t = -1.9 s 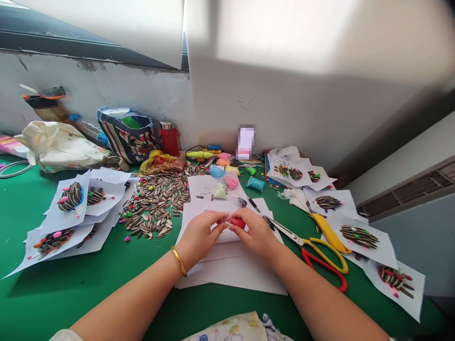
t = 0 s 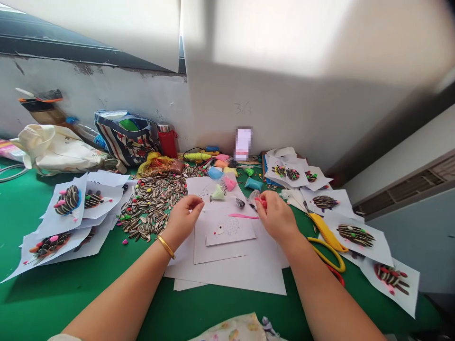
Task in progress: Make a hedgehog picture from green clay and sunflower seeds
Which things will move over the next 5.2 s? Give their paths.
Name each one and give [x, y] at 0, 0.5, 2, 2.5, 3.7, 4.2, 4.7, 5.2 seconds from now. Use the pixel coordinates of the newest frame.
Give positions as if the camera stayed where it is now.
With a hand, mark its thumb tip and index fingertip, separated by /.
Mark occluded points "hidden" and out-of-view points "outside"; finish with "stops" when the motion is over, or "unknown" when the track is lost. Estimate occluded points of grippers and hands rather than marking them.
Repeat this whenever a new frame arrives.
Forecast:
red clay packet: [262, 203] hidden [273, 200] stops
white clay packet: [287, 194] [287, 194] [287, 194] hidden [226, 223] [228, 224] [228, 222] [230, 227]
left hand: [203, 204]/[203, 205] [203, 212]/[206, 211] [213, 212]/[210, 214] [211, 212]/[216, 209] [219, 225]/[225, 222] [222, 224]/[225, 225] [223, 223]/[228, 221] [227, 228]/[228, 227]
right hand: [259, 201]/[260, 202] [267, 203]/[264, 195] [237, 224]/[237, 226] [266, 202]/[261, 202] [233, 223]/[223, 217] [236, 222]/[226, 217] [230, 228]/[221, 218] [225, 232]/[220, 215]

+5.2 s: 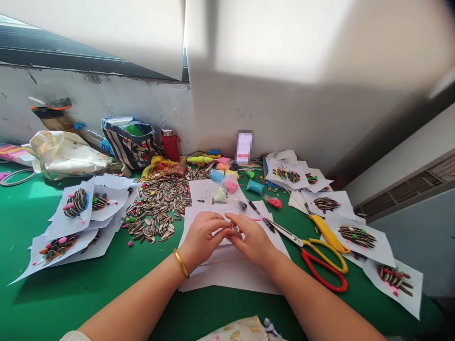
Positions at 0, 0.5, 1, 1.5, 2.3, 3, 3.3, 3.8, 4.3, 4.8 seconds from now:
white clay packet: [234, 227] [234, 230] [234, 228] [232, 227] [260, 205] hidden hidden hidden hidden hidden
pink plastic sculpting tool: [255, 220] [255, 220] [255, 220] [255, 220] [255, 220] [242, 217] [244, 214] [244, 214] [244, 214] [253, 220]
left hand: [230, 229]/[231, 228] [231, 230]/[230, 231] [225, 224]/[223, 228] [225, 225]/[227, 226] [221, 224]/[225, 217] [226, 243]/[231, 214] [224, 244]/[229, 215] [223, 244]/[228, 216] [216, 221]/[219, 210] [216, 222]/[218, 212]
right hand: [228, 233]/[223, 216] [231, 233]/[223, 217] [229, 235]/[229, 214] [232, 232]/[229, 223] [264, 207]/[262, 199] [244, 216]/[241, 218] [249, 214]/[246, 216] [248, 213]/[246, 215] [248, 212]/[245, 214] [249, 186]/[247, 190]

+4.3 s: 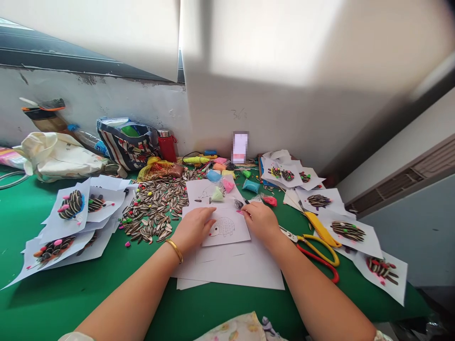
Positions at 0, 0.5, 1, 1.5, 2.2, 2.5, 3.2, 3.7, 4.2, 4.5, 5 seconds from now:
pink plastic sculpting tool: [240, 212] [249, 218] stops
small bright green clay packet: [246, 173] [246, 173] [244, 172] [242, 190] [248, 195] stops
pink clay packet: [227, 185] [227, 185] [227, 185] [227, 185] [227, 185] [227, 185] [227, 185] [235, 202] [237, 197] [238, 194] [239, 188]
pale green clay packet: [217, 195] [217, 195] [217, 195] [217, 195] [217, 195] [217, 195] [217, 195] [217, 195] [217, 195] [216, 194] [223, 215]
right hand: [244, 211]/[242, 213] [245, 186]/[243, 189] [244, 176]/[247, 172] [247, 190]/[244, 187] [237, 179]/[232, 171] [234, 179]/[231, 174] [227, 188]/[230, 185] [236, 205]/[233, 202] [225, 184]/[232, 183] [214, 195]/[222, 191] [226, 220]/[221, 209]

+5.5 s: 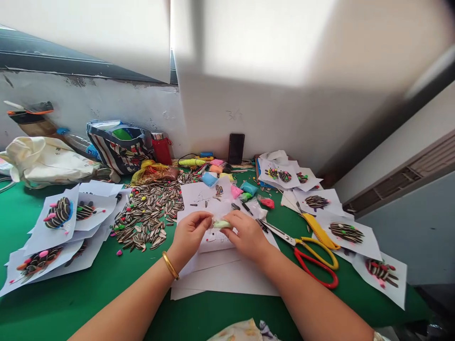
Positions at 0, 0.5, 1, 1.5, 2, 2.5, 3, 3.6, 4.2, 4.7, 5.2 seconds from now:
left hand: [210, 219]/[213, 217] [209, 220]/[211, 222] [214, 222]/[209, 222] [218, 224]/[213, 219] [220, 231]/[219, 232] [219, 233]/[219, 238] [218, 236]/[217, 241] [211, 229]/[211, 233] [212, 226]/[210, 227] [218, 227]/[222, 222] [221, 232]/[222, 228]
right hand: [222, 229]/[219, 223] [226, 223]/[222, 217] [221, 234]/[220, 214] [226, 227]/[222, 217] [222, 231]/[224, 233] [227, 229]/[229, 237] [225, 234]/[227, 240] [230, 226]/[232, 233] [226, 230]/[222, 223] [228, 231]/[221, 218] [232, 232]/[226, 232]

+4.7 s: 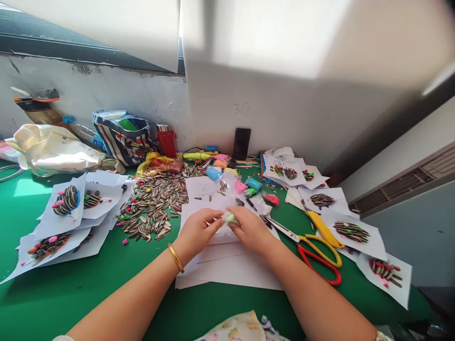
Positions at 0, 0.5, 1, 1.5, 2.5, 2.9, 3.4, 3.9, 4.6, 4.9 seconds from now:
pale green clay packet: [229, 218] [228, 221] [229, 217] [229, 219] [226, 219] [230, 218] [234, 217] [238, 215] [235, 216] [234, 217]
small piece of pale green clay: hidden hidden hidden hidden hidden hidden [218, 217] [211, 212] [215, 213] [209, 209]
left hand: [223, 220]/[226, 215] [226, 225]/[226, 221] [219, 219]/[222, 215] [222, 222]/[223, 217] [222, 222]/[220, 216] [221, 220]/[219, 218] [220, 219]/[221, 216] [219, 213]/[217, 209] [217, 215]/[219, 216] [215, 208]/[215, 213]
right hand: [232, 225]/[226, 211] [235, 225]/[229, 225] [232, 221]/[230, 215] [231, 223]/[230, 222] [231, 223]/[228, 222] [232, 222]/[229, 219] [235, 220]/[232, 220] [235, 218]/[232, 216] [233, 219]/[229, 216] [232, 219]/[228, 219]

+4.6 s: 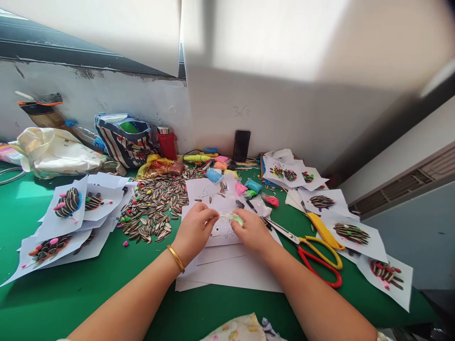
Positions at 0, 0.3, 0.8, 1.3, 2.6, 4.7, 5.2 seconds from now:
pale green clay packet: [235, 218] [235, 219] [231, 220] [232, 222] [234, 220] [263, 192] hidden
small piece of pale green clay: [215, 215] [209, 211] [212, 215] hidden [214, 222] hidden [211, 235]
left hand: [217, 217]/[220, 218] [215, 210]/[216, 215] [219, 214]/[219, 213] [220, 219]/[222, 221] [224, 224]/[223, 223] [223, 219]/[240, 218] [220, 213]/[224, 220]
right hand: [233, 221]/[229, 218] [232, 221]/[229, 220] [228, 222]/[226, 224] [226, 222]/[224, 225] [230, 220]/[228, 222] [203, 255]/[205, 214] [228, 197]/[224, 177]

